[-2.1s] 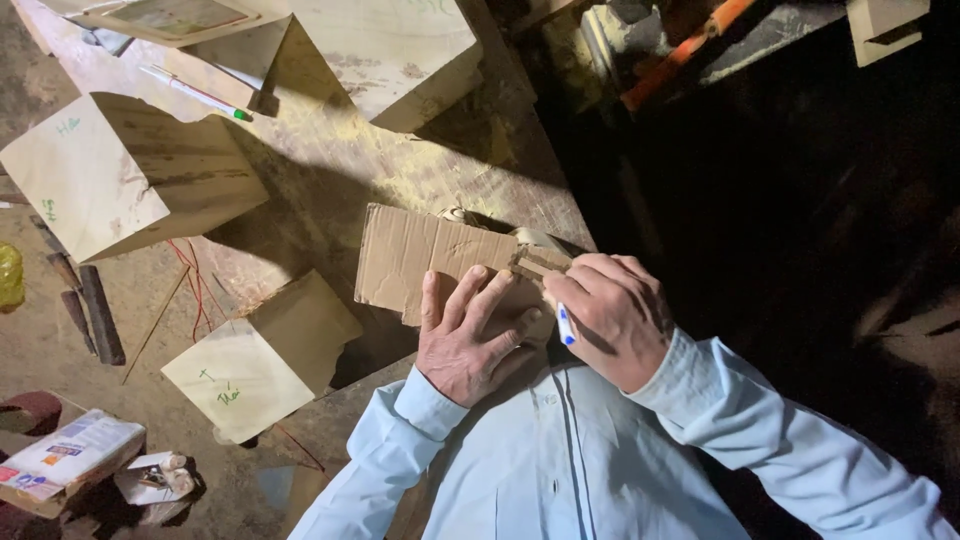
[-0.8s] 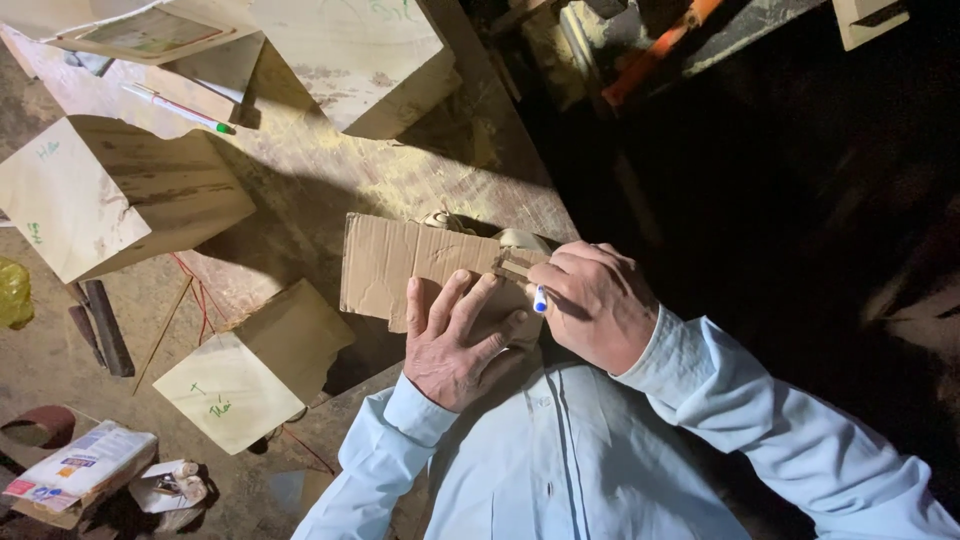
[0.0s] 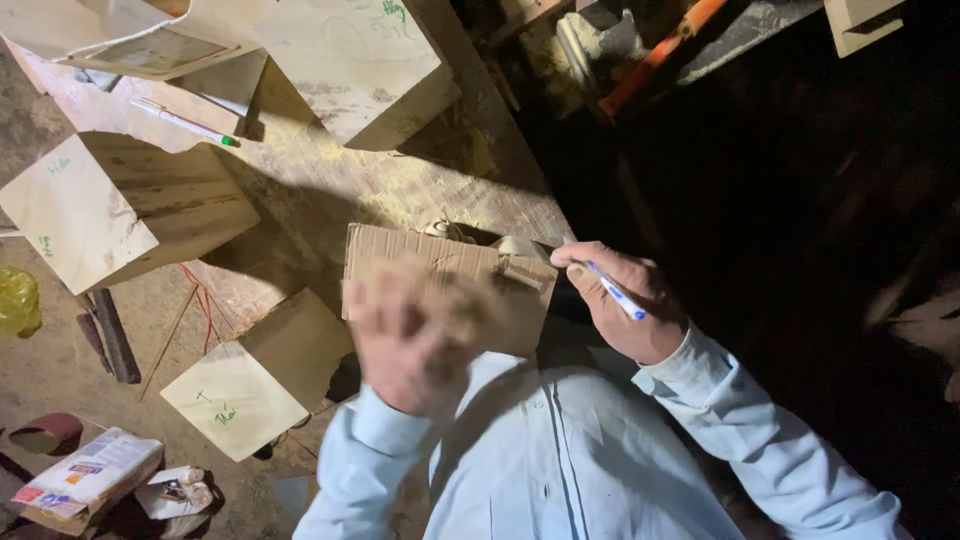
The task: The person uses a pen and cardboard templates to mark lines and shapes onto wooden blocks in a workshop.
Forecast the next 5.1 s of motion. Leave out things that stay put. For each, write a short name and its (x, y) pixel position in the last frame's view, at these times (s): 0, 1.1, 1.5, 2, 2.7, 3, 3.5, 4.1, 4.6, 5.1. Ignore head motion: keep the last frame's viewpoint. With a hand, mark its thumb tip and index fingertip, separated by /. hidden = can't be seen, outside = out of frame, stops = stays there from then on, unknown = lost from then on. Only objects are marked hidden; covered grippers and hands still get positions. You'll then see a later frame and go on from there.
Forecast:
brown cardboard template with slot: (454, 285) (497, 332) (455, 313) (369, 278) (349, 285) (361, 273) (440, 392) (455, 430) (461, 420) (450, 407)
blue and white pen: (609, 287) (578, 232) (548, 244) (436, 185) (502, 246) (527, 243) (528, 202) (540, 199) (497, 205) (526, 227)
carved wooden block with green writing: (519, 249) (488, 260) (448, 242) (447, 314) (444, 305) (471, 284) (467, 285) (509, 274) (474, 280) (478, 288)
left hand: (469, 318)/(460, 299) (378, 320)/(392, 330) (361, 312)/(376, 315) (263, 354)/(296, 350) (274, 333)/(299, 309) (318, 307)/(338, 282) (327, 370)/(357, 355) (420, 399)/(444, 394) (386, 392)/(441, 346) (418, 390)/(444, 393)
right hand: (570, 263)/(551, 259) (535, 247)/(536, 233) (479, 300)/(494, 227) (427, 251)/(408, 226) (493, 295)/(477, 274) (509, 308)/(499, 263) (504, 276)/(502, 221) (544, 253)/(545, 239) (485, 287)/(506, 232) (496, 315)/(516, 247)

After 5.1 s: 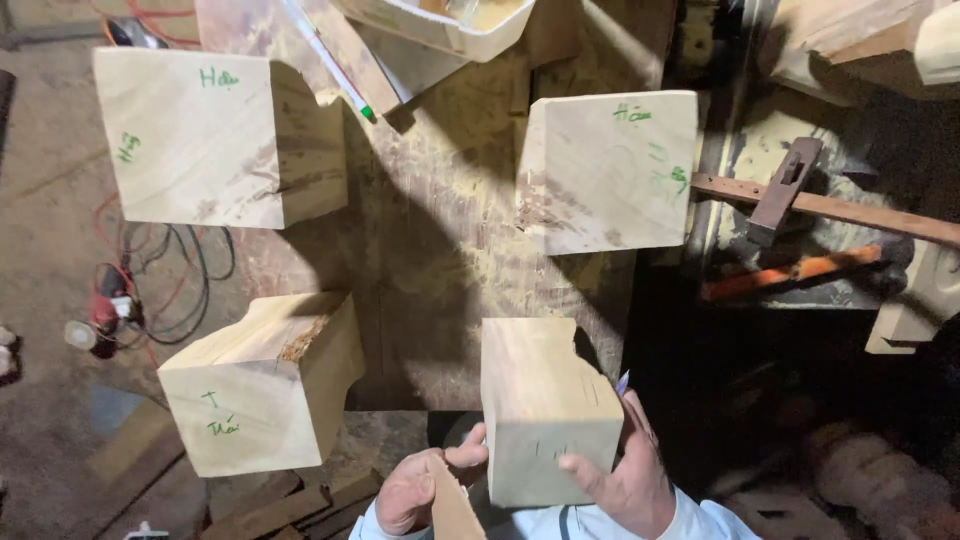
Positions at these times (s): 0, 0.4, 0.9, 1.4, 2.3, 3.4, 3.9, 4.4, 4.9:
brown cardboard template with slot: (454, 507) (556, 516) (531, 504) (601, 489) (618, 465) outside outside outside (304, 447)
blue and white pen: (622, 384) (675, 363) (718, 373) (667, 434) (583, 535) outside outside hidden hidden
carved wooden block with green writing: (546, 411) (591, 396) (586, 379) stops
carved wooden block with green writing: (262, 382) (262, 382) (262, 382) (262, 382) (277, 389) (281, 385) (262, 383) (262, 383) (247, 368)
left hand: (436, 480)/(458, 493) (486, 458)/(520, 423) (431, 532)/(449, 484) outside (260, 472)/(241, 396) (245, 420)/(224, 342) (99, 458)/(95, 343) (177, 459)/(176, 416) (213, 471)/(142, 356)
right hand: (564, 459)/(592, 385) (618, 419)/(625, 374) (671, 417)/(667, 372) (676, 528)/(656, 520) (667, 523)/(713, 499) outside outside unknown

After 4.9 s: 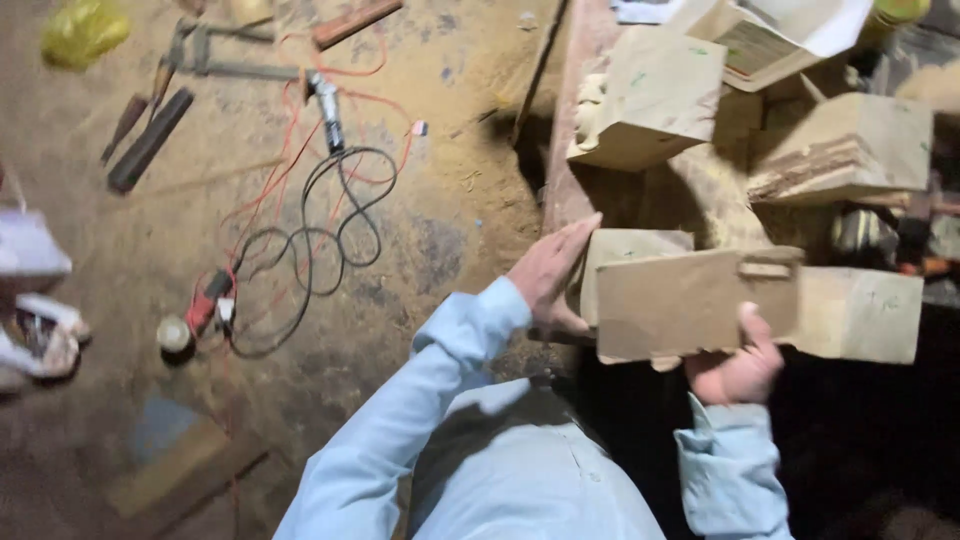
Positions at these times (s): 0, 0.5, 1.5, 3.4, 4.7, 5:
brown cardboard template with slot: (696, 305) (665, 415) (659, 335) (729, 465) (746, 278) (728, 274)
carved wooden block with green writing: (630, 255) (620, 296) (632, 265) (663, 274) (694, 243) (694, 243)
left hand: (593, 335)/(595, 222) (576, 299)/(582, 269) (599, 313)/(596, 227) (617, 236)/(623, 247) (684, 302)/(672, 280) (648, 275)/(667, 274)
right hand: (747, 315)/(730, 285) (719, 404)/(717, 377) (721, 343)/(740, 333) (760, 517)/(802, 522) (822, 290)/(824, 280) (800, 301)/(809, 284)

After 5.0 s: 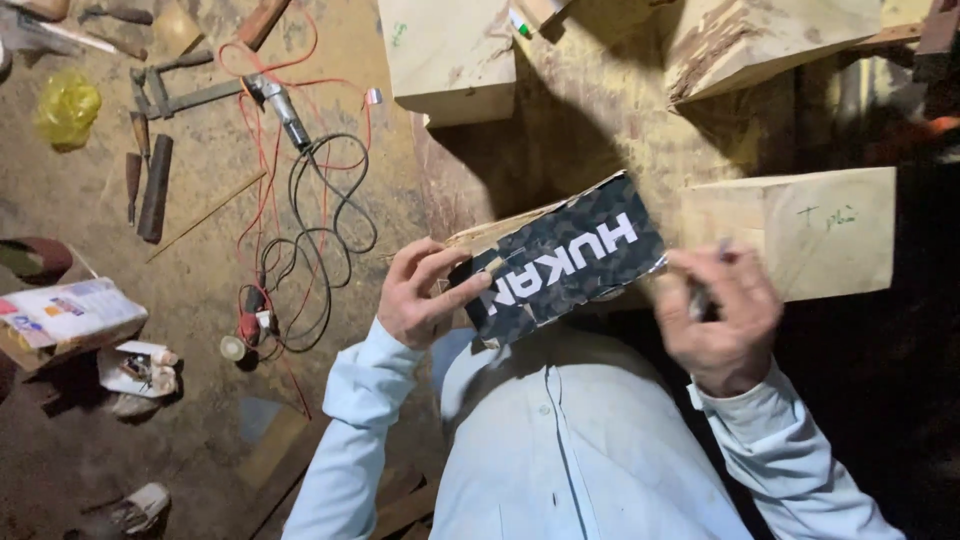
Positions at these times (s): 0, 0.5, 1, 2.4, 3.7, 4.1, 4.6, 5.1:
brown cardboard template with slot: (558, 262) (544, 301) (550, 269) (555, 262) (541, 261) (539, 265) (521, 272) (525, 272)
blue and white pen: (711, 273) (758, 232) (676, 253) (655, 279) (534, 317) (528, 327) (528, 327) (557, 321)
left hand: (461, 287)/(486, 278) (455, 312)/(448, 287) (478, 322)/(444, 282) (486, 328)/(469, 303) (477, 325)/(464, 305) (466, 330)/(458, 313) (474, 335)/(463, 316) (474, 336)/(465, 319)
right hand: (661, 272)/(664, 252) (712, 231)/(730, 184) (627, 275)/(660, 223) (622, 256)/(652, 224) (516, 321)/(526, 310) (502, 326)/(520, 314) (503, 328)/(519, 318) (526, 324)/(548, 306)

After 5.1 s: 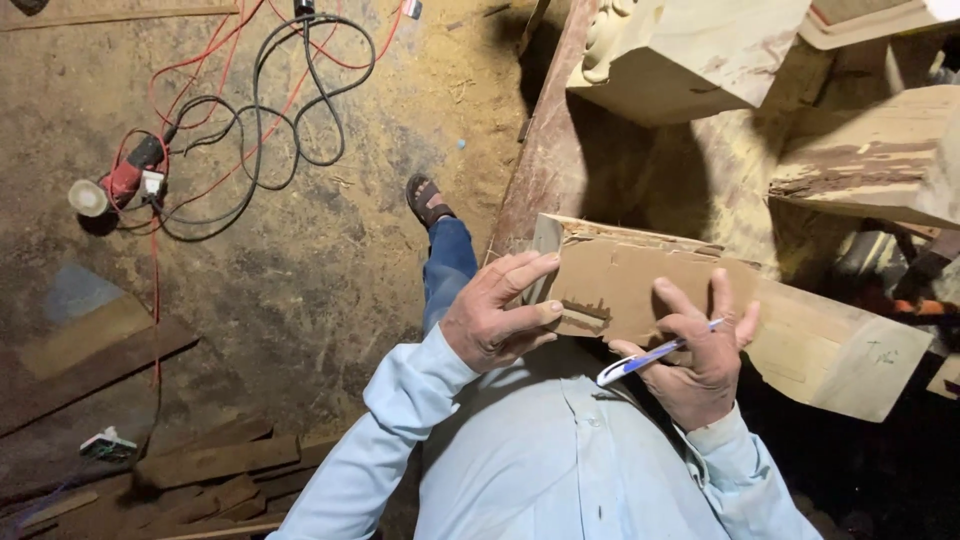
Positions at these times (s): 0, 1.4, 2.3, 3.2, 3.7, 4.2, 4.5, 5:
brown cardboard template with slot: (653, 291) (661, 292) (667, 292) stops
blue and white pen: (657, 353) (650, 354) (647, 355) (621, 364) (622, 363) (621, 364) (655, 373) (703, 361)
left hand: (560, 332)/(562, 311) (568, 328)/(572, 309) (567, 323)/(574, 308) (567, 320)/(575, 304) (570, 323)/(574, 305) (573, 327)/(578, 309) (581, 335)/(576, 312) (585, 330)/(573, 310)
right hand: (611, 340)/(654, 333) (608, 343)/(651, 339) (607, 340)/(648, 339) (600, 327)/(616, 355) (599, 329)/(619, 355) (600, 330)/(622, 355) (622, 337)/(646, 362) (636, 333)/(647, 332)

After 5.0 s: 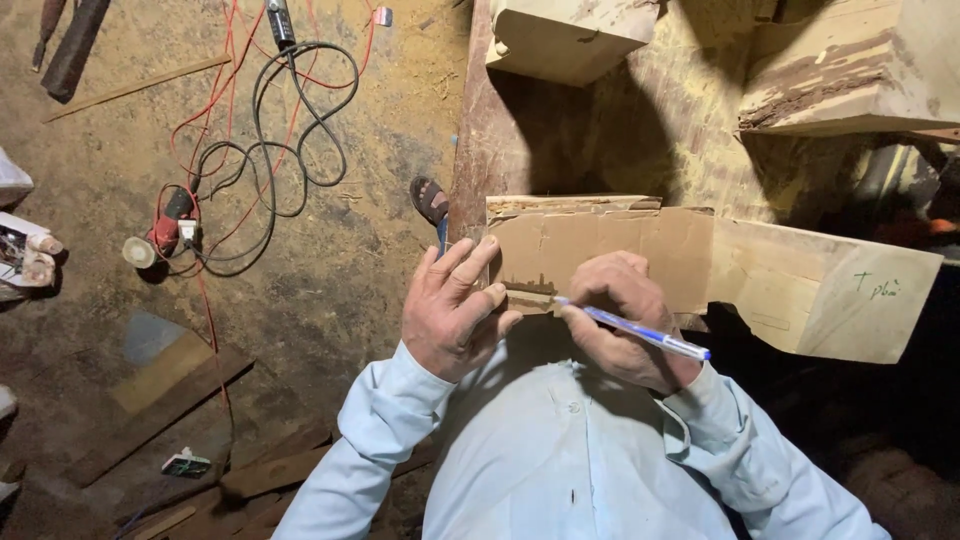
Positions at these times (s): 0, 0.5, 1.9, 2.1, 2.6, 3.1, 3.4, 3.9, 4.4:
blue and white pen: (633, 327) (665, 297) (572, 324) (554, 328) (581, 336) (591, 332) (552, 332) (571, 344) (580, 333)
right hand: (563, 308)/(573, 306) (612, 296)/(574, 283) (525, 315)/(521, 315) (508, 318)/(500, 314) (526, 320)/(510, 315) (535, 322)/(520, 315) (511, 316)/(495, 310) (534, 319)/(527, 311) (541, 321)/(534, 316)

